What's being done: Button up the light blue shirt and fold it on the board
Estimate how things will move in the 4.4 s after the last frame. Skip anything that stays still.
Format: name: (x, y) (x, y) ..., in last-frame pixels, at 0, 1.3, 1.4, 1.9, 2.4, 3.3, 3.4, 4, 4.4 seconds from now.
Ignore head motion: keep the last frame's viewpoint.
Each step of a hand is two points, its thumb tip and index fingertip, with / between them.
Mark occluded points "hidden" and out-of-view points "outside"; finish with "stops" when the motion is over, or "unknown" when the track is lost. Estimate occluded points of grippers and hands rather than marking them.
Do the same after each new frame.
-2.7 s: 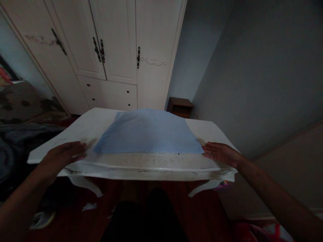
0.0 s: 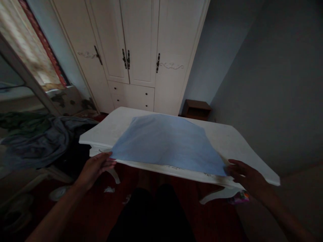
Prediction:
light blue shirt: (168, 143) (165, 143) (163, 142) (166, 144) (163, 146) (168, 143) (173, 145) (178, 135) (188, 138)
left hand: (112, 155)/(112, 155) (126, 150)/(119, 147) (122, 152)/(107, 148) (114, 156)/(107, 156) (123, 143)/(125, 144) (163, 146)/(164, 138) (163, 147)/(165, 139) (183, 151)/(188, 141) (211, 162)/(217, 155)
right hand: (224, 170)/(226, 162) (159, 128)/(164, 124) unknown

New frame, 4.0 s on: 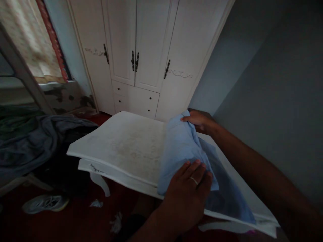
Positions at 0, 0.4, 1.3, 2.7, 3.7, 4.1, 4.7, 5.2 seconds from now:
light blue shirt: (191, 156) (204, 161) (205, 167) (209, 173) (205, 172) (204, 174) (202, 180) (201, 180)
left hand: (206, 189)/(211, 174) (241, 207)/(247, 196) (245, 213)/(251, 206) (180, 196)/(198, 182) (199, 150)/(195, 140) (195, 151)/(191, 143) (196, 145)/(192, 135) (188, 132)/(186, 127)
right hand: (180, 121)/(180, 120) (208, 133)/(209, 132) (215, 146)/(214, 145) (210, 157)/(209, 147) (210, 172)/(213, 157) (215, 180)/(214, 165) (203, 145)/(206, 141) (214, 146)/(213, 145)

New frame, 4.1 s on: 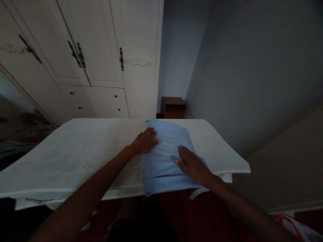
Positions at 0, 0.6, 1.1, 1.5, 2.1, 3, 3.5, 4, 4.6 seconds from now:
light blue shirt: (170, 157) (172, 163) (171, 164) (172, 163) (171, 161) (174, 158) (173, 155) stops
left hand: (158, 140)/(156, 132) (161, 132)/(157, 124) (151, 122)/(149, 119) (164, 130)/(162, 123) (168, 130)/(165, 121) (166, 133)/(161, 122) (160, 130)/(157, 122) (152, 196)/(145, 176) (149, 193)/(149, 192)
right hand: (176, 161)/(177, 146) (167, 131)/(172, 125) (178, 129)/(179, 127) (182, 125)/(179, 127) (181, 122)/(181, 123) (178, 131)/(181, 130) (181, 135)/(185, 134) stops

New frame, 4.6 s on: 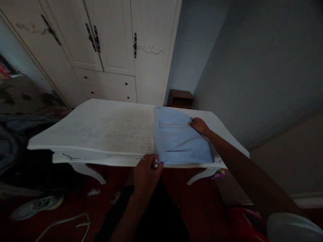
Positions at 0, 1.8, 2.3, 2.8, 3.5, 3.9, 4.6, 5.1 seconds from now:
light blue shirt: (181, 137) (173, 136) (179, 137) (179, 141) stops
left hand: (157, 161)/(157, 159) (166, 162)/(169, 152) (178, 168)/(180, 168) (165, 122)/(163, 116) (178, 132)/(175, 122) (180, 136)/(176, 122) (181, 139)/(177, 123) (180, 119)/(174, 116)
right hand: (189, 123)/(190, 122) (158, 111)/(160, 109) (179, 121)/(181, 117) (187, 114)/(186, 115) (189, 114)/(189, 113) (187, 119)/(190, 118) (196, 130)/(197, 128) (199, 137)/(203, 138)

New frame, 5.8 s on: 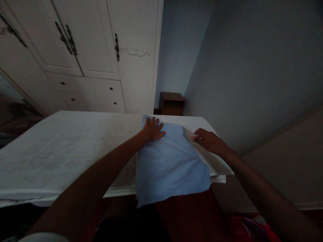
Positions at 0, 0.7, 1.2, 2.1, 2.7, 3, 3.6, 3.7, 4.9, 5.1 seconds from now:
light blue shirt: (169, 161) (170, 159) (171, 156) (172, 154) (170, 158) (170, 157) (170, 158) (170, 158) (168, 162) (169, 163)
left hand: (166, 133)/(163, 124) (163, 131)/(162, 126) (166, 161)/(165, 149) (123, 190)/(125, 181) (144, 192)/(149, 205) (141, 195)/(148, 205) (150, 189)/(148, 197) (150, 189)/(149, 198) (154, 187)/(153, 187) (153, 186)/(154, 187)
right hand: (189, 138)/(192, 138) (170, 134)/(172, 125) (170, 134)/(173, 125) (170, 134)/(172, 126) (170, 134)/(173, 126) (170, 134)/(172, 125) (170, 134)/(172, 126) (169, 134)/(172, 126) (177, 192)/(173, 200) (182, 197)/(178, 202)

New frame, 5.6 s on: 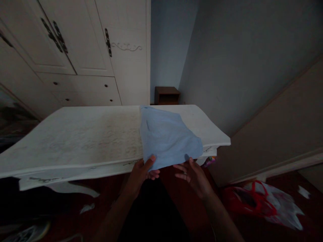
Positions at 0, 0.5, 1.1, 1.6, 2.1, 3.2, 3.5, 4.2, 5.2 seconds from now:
light blue shirt: (168, 138) (165, 138) (156, 142) (155, 141) (176, 131) (193, 124) (193, 124) (191, 127) (190, 122)
left hand: (156, 157)/(155, 164) (147, 155)/(145, 157) (124, 157)/(125, 152) (124, 157)/(126, 153) (170, 145)/(168, 143) (188, 134)/(177, 129) (194, 129)/(190, 119) (199, 145)/(194, 127) (200, 141)/(195, 128)
right hand: (189, 158)/(185, 161) (201, 152)/(198, 154) (186, 146)/(178, 149) (181, 148)/(178, 146) unknown

